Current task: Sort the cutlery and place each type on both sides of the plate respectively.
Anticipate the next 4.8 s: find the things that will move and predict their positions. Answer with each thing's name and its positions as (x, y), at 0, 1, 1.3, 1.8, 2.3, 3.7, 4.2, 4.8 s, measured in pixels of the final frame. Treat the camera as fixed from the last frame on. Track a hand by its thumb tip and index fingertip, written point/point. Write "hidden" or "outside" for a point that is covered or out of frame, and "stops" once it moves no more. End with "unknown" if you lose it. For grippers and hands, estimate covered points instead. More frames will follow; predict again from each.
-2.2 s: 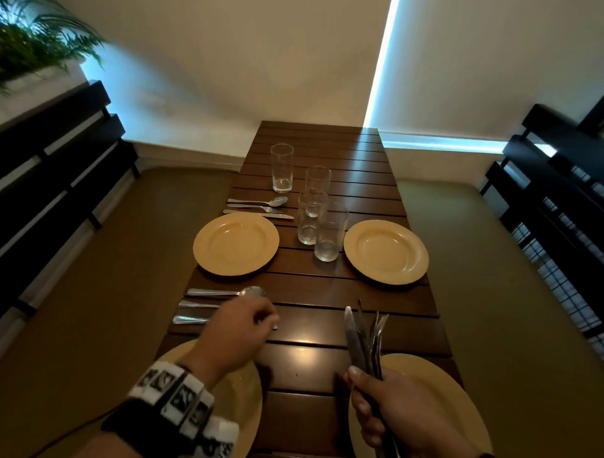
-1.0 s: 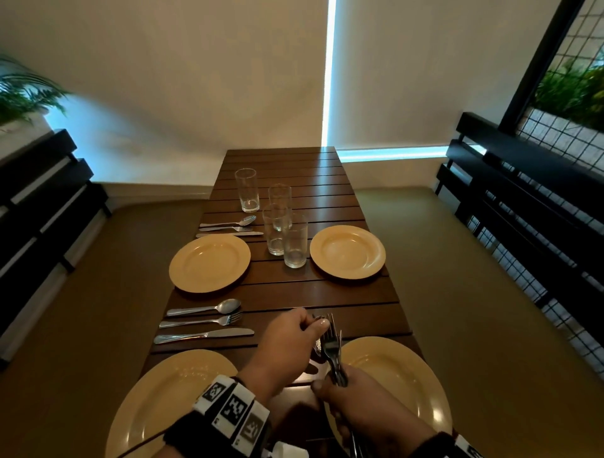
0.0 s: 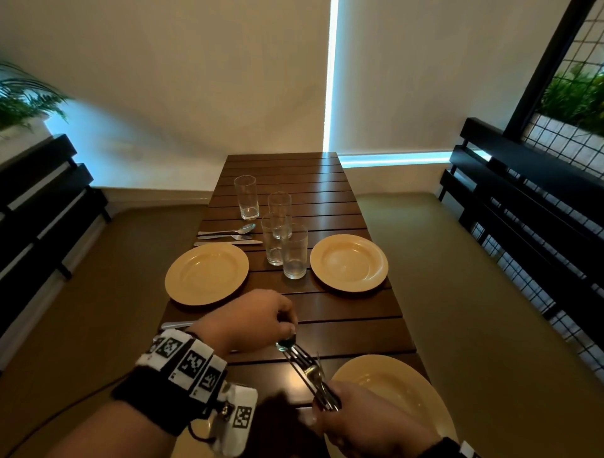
bunch of cutlery: (324, 392) (336, 367) (369, 364) (432, 386) (445, 394) (389, 327) (379, 370) (382, 371)
round steel spoon: (300, 363) (291, 333) (309, 317) (358, 340) (367, 347) (359, 348) stops
left hand: (294, 324)/(299, 326) (261, 307)/(274, 314) (299, 323)/(303, 318) (348, 337)/(349, 339) (358, 345)/(359, 349) (378, 345)/(391, 382) (406, 335)/(394, 330) (377, 274)/(371, 281)
right hand: (303, 412)/(317, 414) (317, 383)/(326, 385) (350, 383)/(361, 388) (409, 408)/(417, 417) (427, 420)/(427, 425) (371, 287)/(376, 323) (369, 375)/(360, 381) (360, 350)/(367, 375)

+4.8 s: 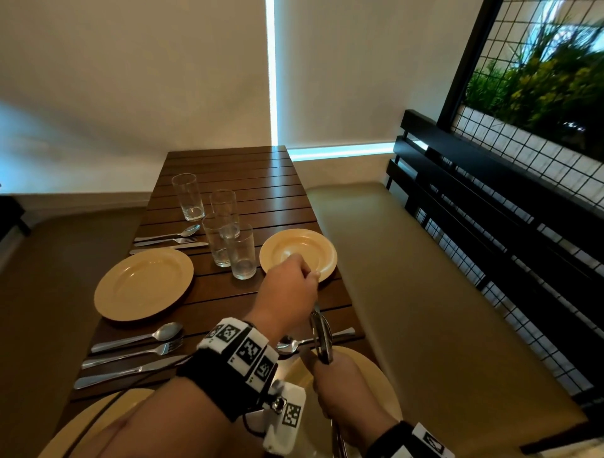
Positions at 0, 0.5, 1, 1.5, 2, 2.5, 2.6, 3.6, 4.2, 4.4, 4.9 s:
bunch of cutlery: (327, 364) (337, 360) (361, 356) (369, 362) (381, 370) (375, 364) (375, 363) (333, 357) (311, 398) (305, 399) (315, 399)
steel fork: (311, 302) (296, 300) (305, 353) (305, 307) (316, 319) stops
left hand: (316, 268)/(311, 276) (278, 275)/(278, 272) (288, 388)/(302, 357) (303, 311)/(305, 314) (314, 321)/(317, 320) (309, 323)/(315, 325) (308, 325)/(315, 327) (315, 335)/(328, 351) (265, 348)/(271, 340) (269, 349)/(276, 326) (285, 349)/(287, 337)
right hand: (304, 346)/(312, 371) (316, 359)/(327, 374) (338, 349)/(345, 362) (347, 356)/(354, 371) (356, 364)/(367, 383) (350, 357)/(363, 380) (350, 358)/(362, 376) (315, 356)/(307, 374) (293, 408)/(286, 427) (286, 403)/(285, 433) (299, 384)/(281, 419)

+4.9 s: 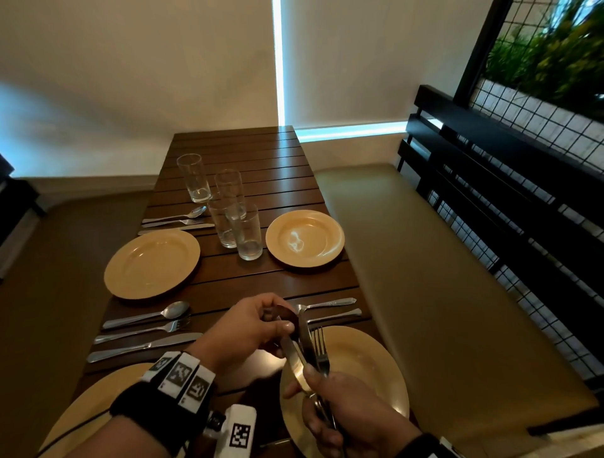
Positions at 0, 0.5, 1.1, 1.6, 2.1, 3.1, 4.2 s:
bunch of cutlery: (318, 376) (322, 361) (331, 357) (366, 336) (369, 329) (366, 279) (280, 263)
steel table knife: (304, 376) (300, 354) (295, 339) (285, 279) (303, 290) stops
oval steel spoon: hidden (311, 335) (319, 330) (361, 313) (365, 307) (370, 256) (277, 253)
steel fork: hidden (333, 373) (341, 369) (372, 346) (374, 339) (367, 298) (292, 267)
steel table knife: hidden (321, 359) (330, 354) (364, 342) (367, 334) (368, 281) (283, 260)
left hand: (289, 328)/(292, 316) (292, 327)/(296, 334) (299, 347)/(316, 341) (302, 281)/(307, 276) (318, 289)/(320, 290) (333, 314)/(360, 335) (272, 289)/(298, 286)
right hand: (302, 361)/(284, 395) (306, 354)/(288, 369) (318, 346)/(301, 368) (357, 318)/(347, 337) (360, 312)/(350, 330) (354, 264)/(347, 300) (253, 251)/(257, 290)

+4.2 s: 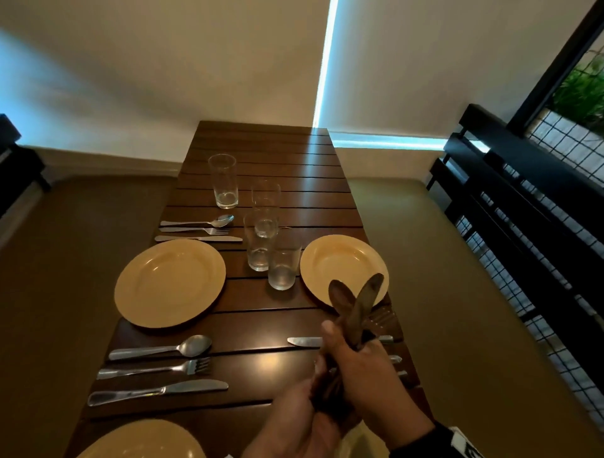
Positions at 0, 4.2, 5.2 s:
bunch of cutlery: (347, 335) (341, 310) hidden
oval steel spoon: (344, 321) (326, 240) (326, 240)
steel fork: (363, 345) (339, 287) (326, 297)
steel table knife: (351, 332) (345, 311) (362, 328)
left hand: (332, 364)/(364, 364) (340, 287)/(334, 300) (344, 313)/(357, 318)
right hand: (323, 325)/(319, 370) (325, 328)/(314, 327) (352, 340)/(344, 343)

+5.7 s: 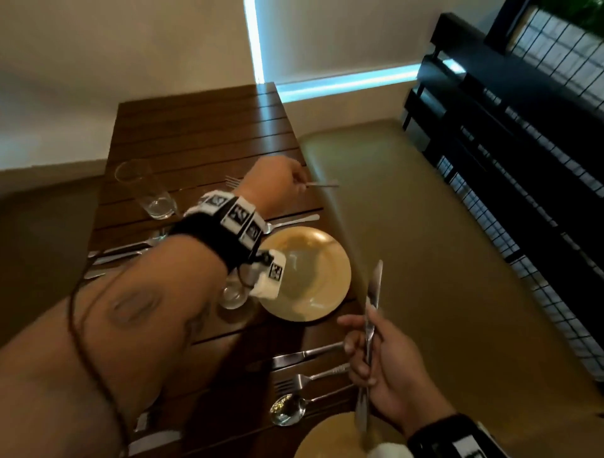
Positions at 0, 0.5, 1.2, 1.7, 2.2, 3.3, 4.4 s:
steel fork: (281, 183) (289, 207) (289, 211) (293, 209) (283, 211) stops
steel table knife: (369, 340) (378, 331) (375, 325) (373, 332) (310, 338) hidden hidden
left hand: (302, 183)/(305, 183) (283, 201)/(285, 207) (282, 204)/(283, 210) (289, 199)/(288, 198) (307, 315)/(309, 321) unknown
right hand: (371, 309)/(340, 325) (366, 326)/(342, 330) (361, 332)/(336, 343) (359, 334)/(336, 342) (323, 356)/(311, 362) unknown

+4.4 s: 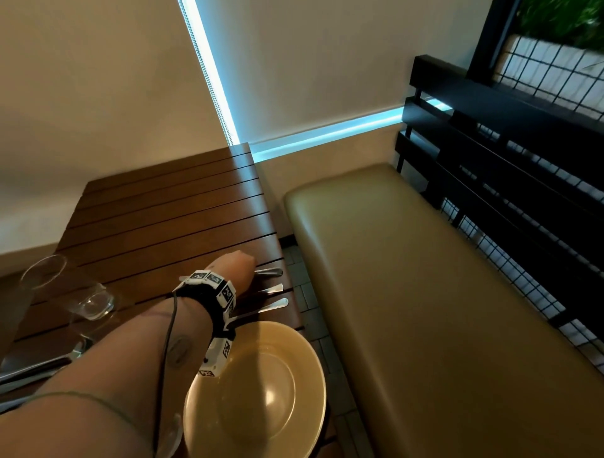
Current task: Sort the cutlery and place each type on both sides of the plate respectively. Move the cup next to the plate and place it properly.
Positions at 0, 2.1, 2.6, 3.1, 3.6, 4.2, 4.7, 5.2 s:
clear drinking glass: (72, 412) (72, 412) (72, 412) (56, 434) outside outside outside outside
clear drinking glass: (127, 437) (127, 437) (127, 437) (113, 449) outside outside outside outside

